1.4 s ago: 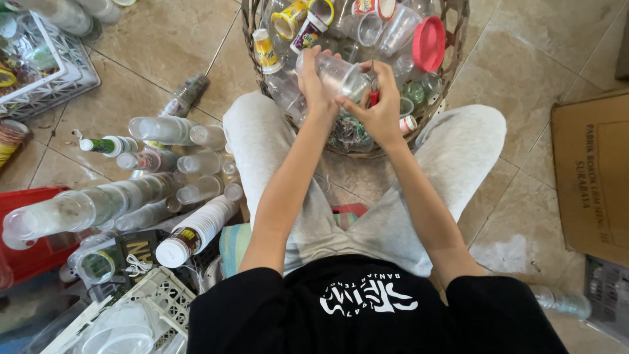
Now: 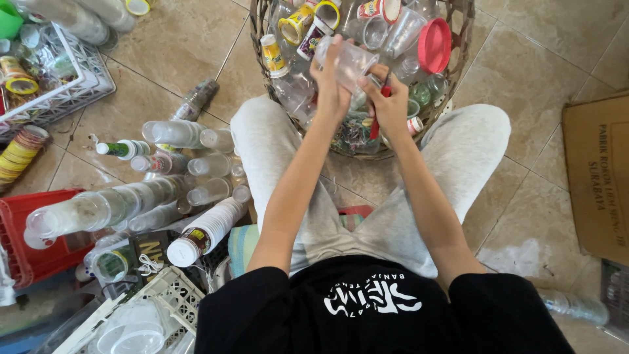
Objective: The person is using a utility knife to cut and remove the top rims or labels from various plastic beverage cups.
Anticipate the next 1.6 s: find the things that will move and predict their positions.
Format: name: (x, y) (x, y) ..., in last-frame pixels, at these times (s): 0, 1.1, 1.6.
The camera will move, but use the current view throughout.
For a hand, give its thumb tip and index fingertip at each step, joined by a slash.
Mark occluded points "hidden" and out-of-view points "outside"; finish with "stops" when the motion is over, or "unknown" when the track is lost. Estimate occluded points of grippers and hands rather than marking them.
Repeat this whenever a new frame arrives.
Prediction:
left hand: (338, 48)/(323, 50) (356, 58)/(325, 47) (351, 60)/(340, 53)

